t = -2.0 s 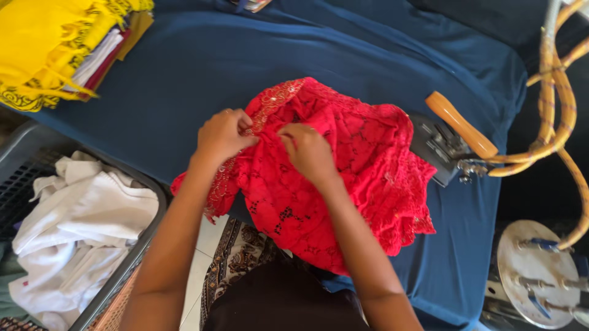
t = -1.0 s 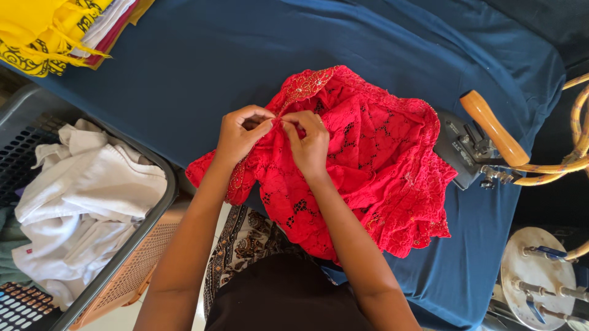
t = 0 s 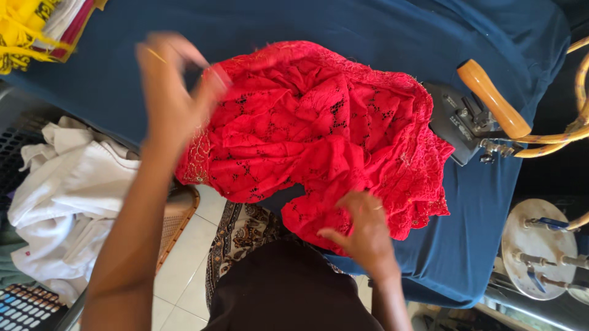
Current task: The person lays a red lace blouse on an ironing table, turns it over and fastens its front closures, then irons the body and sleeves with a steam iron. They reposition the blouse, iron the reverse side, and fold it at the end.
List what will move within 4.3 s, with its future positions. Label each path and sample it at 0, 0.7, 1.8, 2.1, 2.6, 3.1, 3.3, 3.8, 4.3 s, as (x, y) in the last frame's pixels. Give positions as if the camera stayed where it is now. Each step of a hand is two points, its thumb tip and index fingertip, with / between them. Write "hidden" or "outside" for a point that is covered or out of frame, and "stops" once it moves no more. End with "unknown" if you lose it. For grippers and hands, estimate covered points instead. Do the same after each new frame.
red lace blouse: (313, 143) (327, 178) (350, 175) (350, 174) (349, 168) (346, 172) (350, 169) (345, 173) (336, 175)
left hand: (221, 75)/(197, 65) (207, 234)/(216, 225) (303, 175)/(308, 168) (324, 183)/(329, 179) (356, 179)/(335, 142) (352, 159)/(341, 148) (345, 138)/(333, 124) (308, 152)/(317, 137) (303, 172)/(305, 146)
right hand: (321, 228)/(340, 202) (464, 243)/(483, 234) (423, 192)/(442, 178) (432, 194)/(438, 189) (369, 222)/(366, 209) (407, 295)/(420, 281) (401, 293)/(391, 281) (483, 195)/(494, 183) (342, 152)/(346, 133)

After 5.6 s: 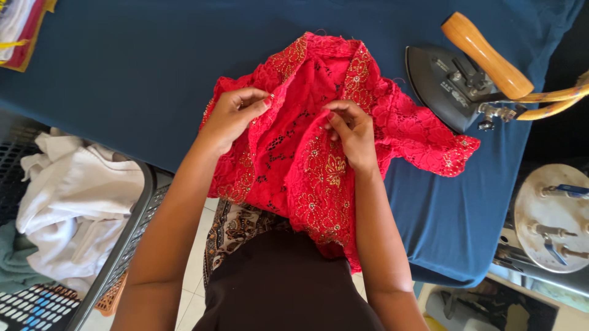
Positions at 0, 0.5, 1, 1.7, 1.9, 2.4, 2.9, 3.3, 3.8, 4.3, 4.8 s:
left hand: (268, 105)/(271, 98) (293, 119)/(294, 110) (289, 116)/(290, 109) (299, 119)/(299, 116) (297, 118)/(298, 115) (305, 120)/(303, 114) (304, 120)/(302, 116) (304, 125)/(300, 118) (285, 160)/(272, 143) (281, 153)/(281, 146) (280, 152)/(282, 146)
right hand: (330, 115)/(326, 108) (334, 127)/(334, 120) (315, 110)/(319, 106) (318, 110)/(326, 106) (317, 119)/(325, 107) (321, 115)/(321, 110) (322, 114)/(325, 110) (325, 112)/(328, 107) (297, 167)/(314, 162) (303, 171)/(308, 161) (303, 165)/(299, 162)

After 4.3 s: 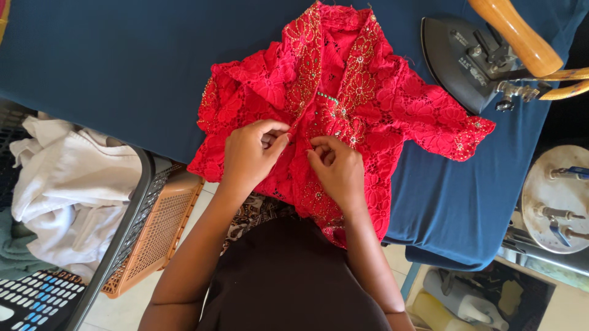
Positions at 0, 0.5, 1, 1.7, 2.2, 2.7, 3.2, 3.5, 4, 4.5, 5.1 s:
left hand: (287, 136)/(287, 129) (286, 135)/(288, 129) (278, 134)/(280, 127) (279, 139)/(279, 132) (283, 138)/(283, 131) (293, 142)/(293, 135) (297, 143)/(296, 139) (296, 147)/(293, 139) (278, 155)/(277, 147) (265, 161)/(267, 151) (274, 164)/(274, 155)
right hand: (310, 154)/(315, 144) (311, 149)/(306, 146) (309, 142)/(311, 140) (303, 144)/(322, 123) (316, 135)/(321, 130) (317, 131)/(317, 133) (316, 134)/(314, 135) (322, 131)/(320, 133) (323, 122)/(330, 116) (299, 169)/(313, 166) (300, 170)/(307, 169)

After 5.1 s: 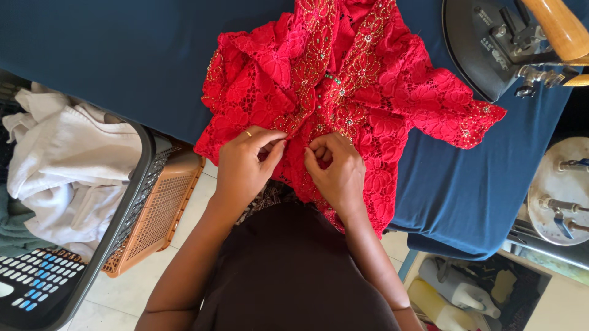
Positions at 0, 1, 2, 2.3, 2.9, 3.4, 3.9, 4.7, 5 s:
red lace blouse: (320, 112) (321, 113) (357, 122) (399, 119) (393, 114) (317, 63) (314, 63) (318, 63) (318, 60)
left hand: (282, 143)/(283, 134) (283, 148)/(283, 142) outside outside outside outside (222, 149)/(223, 125) (266, 45)/(263, 42) (280, 43)/(276, 40)
right hand: (308, 150)/(316, 149) (315, 149)/(319, 147) outside outside outside (442, 19)/outside (373, 190)/(373, 159) (326, 104)/(325, 88) (322, 101)/(320, 78)

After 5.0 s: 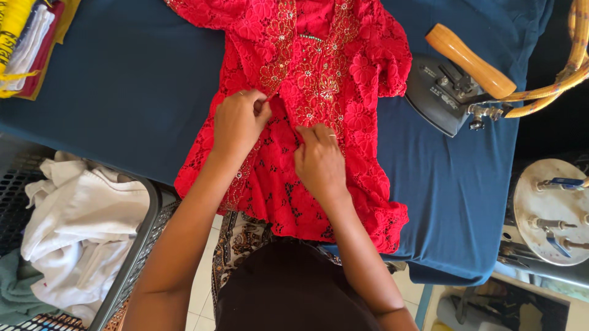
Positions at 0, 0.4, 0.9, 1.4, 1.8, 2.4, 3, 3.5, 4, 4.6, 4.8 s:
left hand: (266, 105)/(263, 103) (277, 113)/(276, 110) (273, 122)/(277, 115) (251, 132)/(252, 112) (257, 141)/(258, 131) (270, 145)/(276, 135) (273, 153)/(282, 145) (269, 144)/(263, 133) (284, 145)/(285, 140) (260, 157)/(273, 148) (262, 155)/(268, 144)
right hand: (304, 146)/(300, 128) (294, 149)/(289, 131) (294, 151)/(288, 131) (292, 157)/(293, 139) (296, 160)/(293, 145) (293, 161)/(294, 156) (293, 162)/(296, 161) (295, 165)/(301, 146) (292, 165)/(289, 151) stops

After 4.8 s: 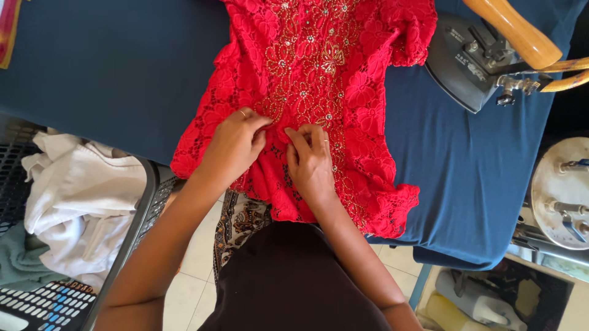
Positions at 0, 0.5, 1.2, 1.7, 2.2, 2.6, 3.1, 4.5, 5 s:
left hand: (262, 132)/(268, 120) (275, 126)/(289, 118) (267, 135)/(276, 125) (260, 130)/(271, 122) (268, 122)/(271, 114) (278, 122)/(280, 113) (280, 133)/(290, 124) (268, 154)/(271, 139) (283, 152)/(285, 139)
right hand: (292, 145)/(290, 129) (295, 146)/(288, 130) (292, 145)/(286, 130) (292, 146)/(286, 131) (299, 140)/(297, 127) (292, 149)/(287, 135) (293, 156)/(286, 140) (302, 153)/(304, 139) (303, 154)/(303, 147)

